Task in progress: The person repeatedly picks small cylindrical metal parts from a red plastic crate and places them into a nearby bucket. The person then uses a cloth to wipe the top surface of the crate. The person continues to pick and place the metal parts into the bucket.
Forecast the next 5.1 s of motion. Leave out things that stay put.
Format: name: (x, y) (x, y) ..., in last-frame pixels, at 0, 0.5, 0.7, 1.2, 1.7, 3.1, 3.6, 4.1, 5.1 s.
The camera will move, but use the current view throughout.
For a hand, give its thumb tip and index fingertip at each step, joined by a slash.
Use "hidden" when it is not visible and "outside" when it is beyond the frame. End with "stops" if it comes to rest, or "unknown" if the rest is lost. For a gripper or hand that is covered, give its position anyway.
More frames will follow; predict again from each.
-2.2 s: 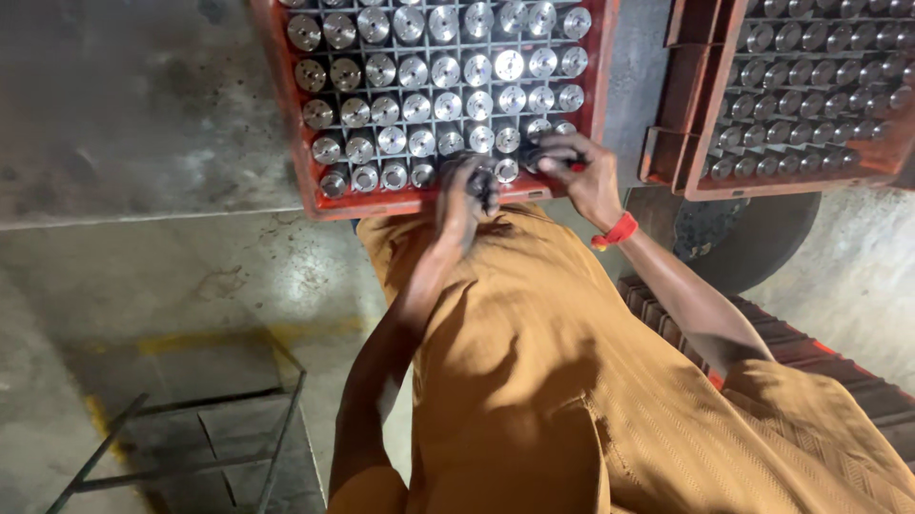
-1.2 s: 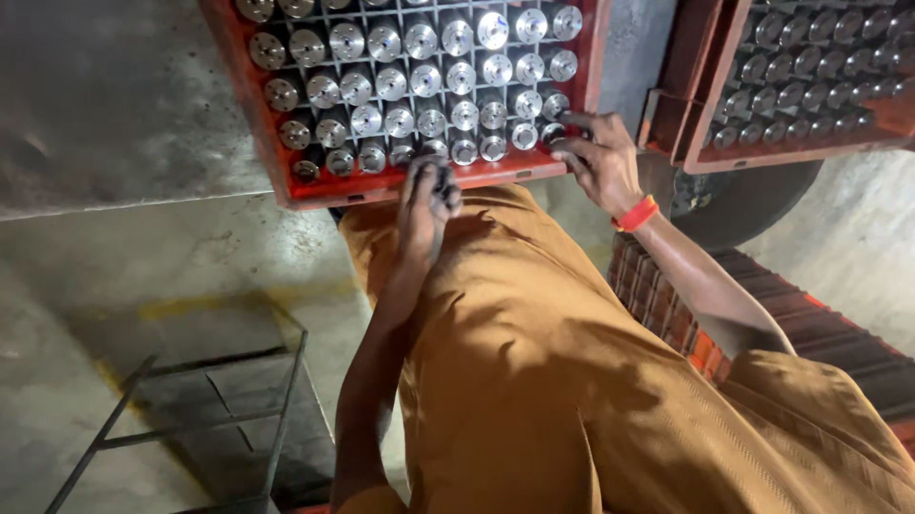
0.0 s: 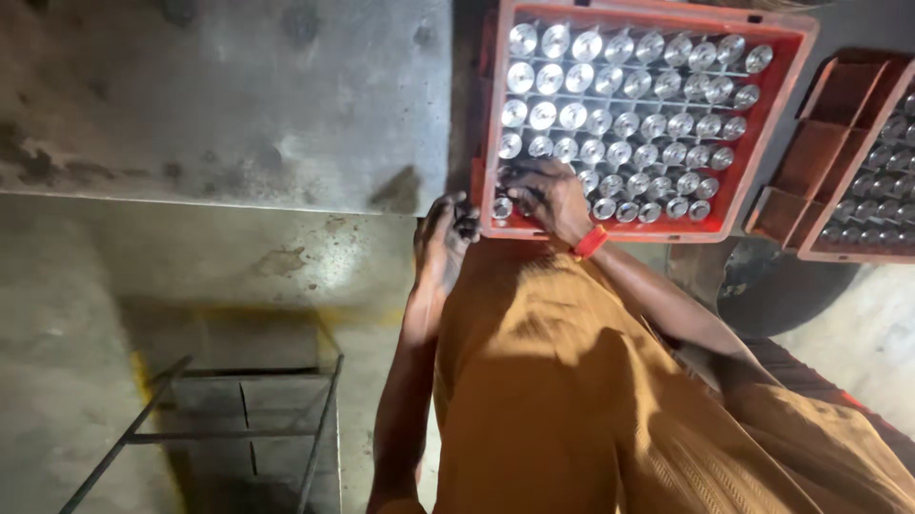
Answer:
handful of small dark metal parts: (466, 221) (478, 209) (525, 218) (502, 213) (532, 215) hidden hidden hidden hidden
left hand: (448, 208)/(459, 198) (470, 179)/(482, 166) (523, 183)/(524, 164) (495, 193)/(503, 187) (549, 202)/(544, 188) (475, 152)/(414, 148) (489, 148)/(425, 145) (472, 168)/(427, 157) (534, 171)/(552, 179)
right hand: (513, 190)/(515, 180) (508, 187)/(512, 155) (524, 203)/(521, 172) (534, 174)/(540, 164) (577, 184)/(577, 170) unknown

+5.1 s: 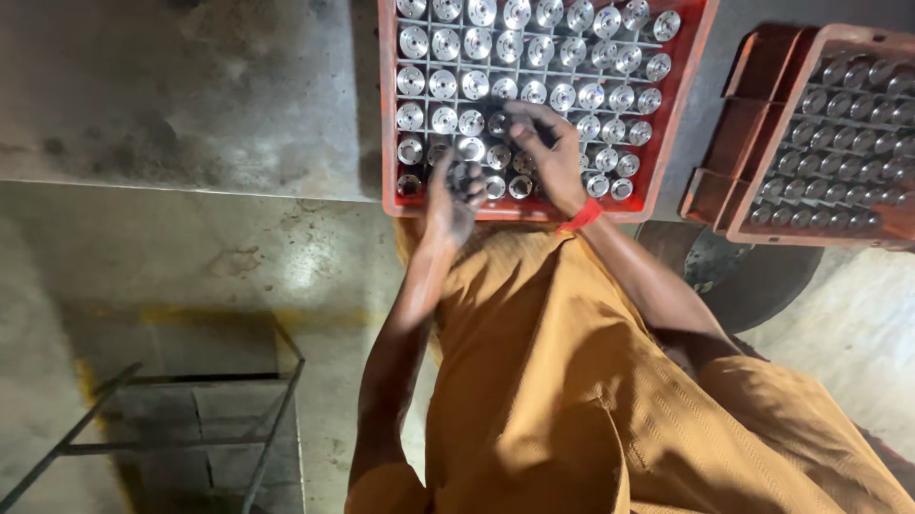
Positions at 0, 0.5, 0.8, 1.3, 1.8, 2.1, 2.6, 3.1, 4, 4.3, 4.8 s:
handful of small dark metal parts: (462, 180) (449, 194) (486, 182) (488, 183) (470, 193) (498, 180) (489, 185) (535, 197) (550, 195) (518, 190) (557, 202)
left hand: (449, 148)/(469, 157) (435, 170)/(450, 176) (469, 154)/(473, 151) (478, 154)/(492, 153) (469, 167)/(467, 159) (510, 169)/(506, 152) (480, 155)/(490, 163) (542, 167)/(544, 164) (560, 166)/(555, 158) (509, 161)/(517, 174) (562, 172)/(571, 167)
right hand: (511, 134)/(507, 115) (494, 156)/(500, 148) (504, 169)/(502, 148) (547, 156)/(544, 145) (520, 166)/(525, 161) (529, 162)/(525, 152) (544, 162)/(549, 156) (554, 186)/(553, 167) (575, 180)/(572, 170) (600, 174)/(604, 166) (589, 181)/(585, 164)

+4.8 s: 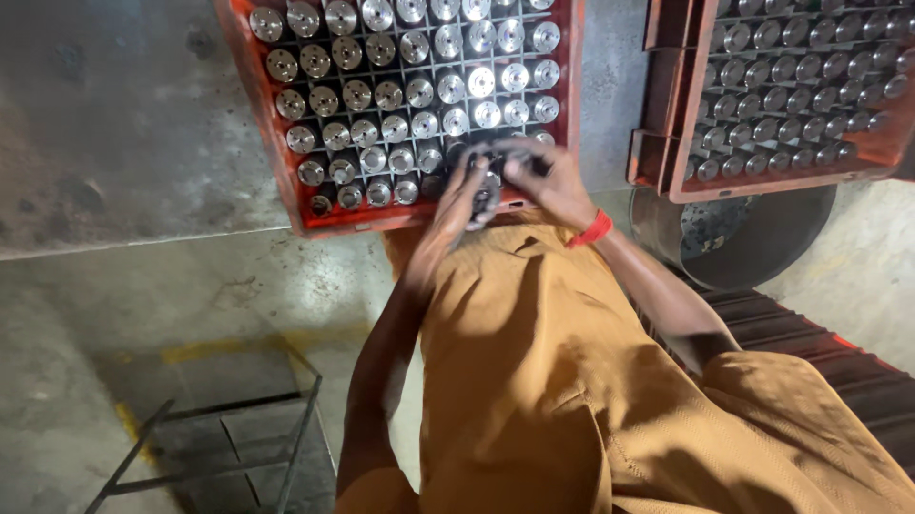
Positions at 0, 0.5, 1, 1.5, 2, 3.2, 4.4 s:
handful of small dark metal parts: (483, 193) (450, 190) (444, 189) (408, 213) (355, 225) (316, 202) (316, 191)
left hand: (479, 162)/(494, 153) (435, 161)/(453, 165) (433, 161)/(444, 165) (391, 189)/(404, 183) (332, 207)/(345, 197) (281, 171)/(305, 164) (294, 166)/(303, 158)
right hand: (508, 166)/(503, 149) (550, 151)/(553, 140) (536, 129)/(541, 116) (472, 102)/(451, 103) (392, 119)/(389, 109) (312, 93)/(314, 80) (297, 53)/(300, 42)

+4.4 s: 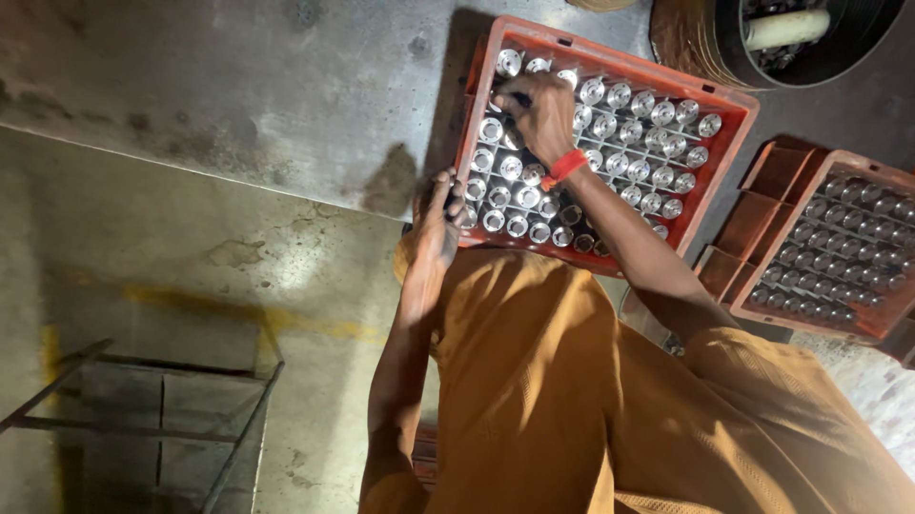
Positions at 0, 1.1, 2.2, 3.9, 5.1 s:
handful of small dark metal parts: (452, 204) (453, 184) (484, 204) (430, 232) (488, 336)
left hand: (445, 178)/(452, 173) (446, 162)/(457, 151) (491, 186)/(494, 175) (428, 203)/(433, 200) (476, 316)/(473, 304)
right hand: (498, 95)/(504, 88) (509, 70)/(510, 66) (509, 180)/(507, 166) outside outside

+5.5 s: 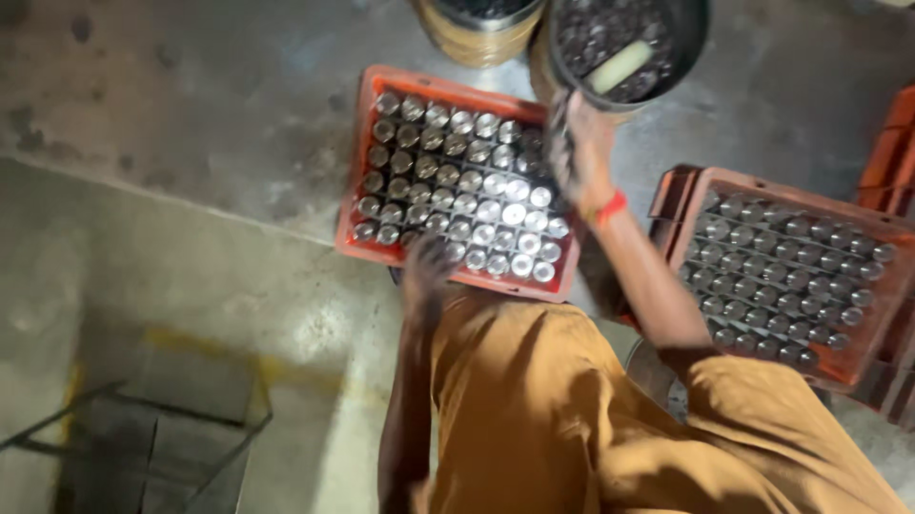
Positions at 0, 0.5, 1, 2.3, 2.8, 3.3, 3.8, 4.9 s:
handful of small dark metal parts: (562, 147) (408, 230) (372, 216) (407, 249) (406, 250) (434, 248) (425, 250) (461, 262)
left hand: (418, 247)/(435, 230) (412, 201)/(437, 196) (364, 193)/(382, 192) (408, 224)/(418, 231) (405, 228)/(415, 229) (437, 231)/(440, 235) (430, 227)/(445, 220) (470, 248)/(476, 237)
right hand: (572, 89)/(554, 101) (403, 205)/(404, 195) (416, 106)/(423, 100) (432, 207)/(436, 196) (455, 213)/(460, 209) (447, 240)/(452, 226) (472, 212)/(477, 206) (476, 254)/(476, 240)

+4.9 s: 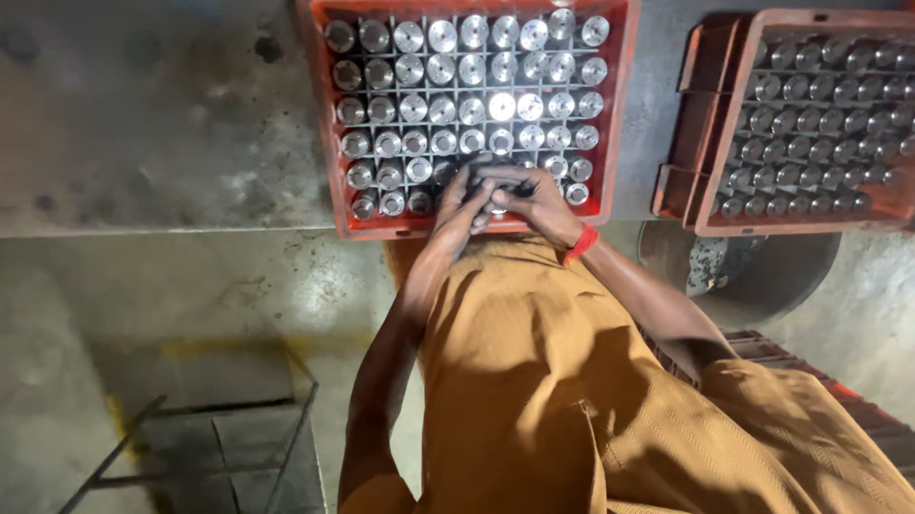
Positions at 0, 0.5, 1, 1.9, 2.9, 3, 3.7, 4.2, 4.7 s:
handful of small dark metal parts: (479, 201) (461, 201) (495, 203) (499, 192) (485, 193) (479, 190) (396, 204) (395, 196) (391, 194)
left hand: (485, 184)/(487, 166) (460, 169)/(470, 182) (481, 164)/(504, 198) (508, 179)/(505, 155) (495, 179)/(496, 154) (481, 176)/(482, 161) (384, 173)/(407, 175) (381, 169)/(395, 168) (382, 171)/(394, 161)
right hand: (496, 190)/(491, 172) (524, 137)/(531, 129) (518, 183)/(517, 173) (529, 172)/(529, 158) (530, 168)/(526, 159) (493, 189)/(491, 178) (419, 95)/(426, 87) (436, 105)/(442, 82) (419, 65)/(425, 51)

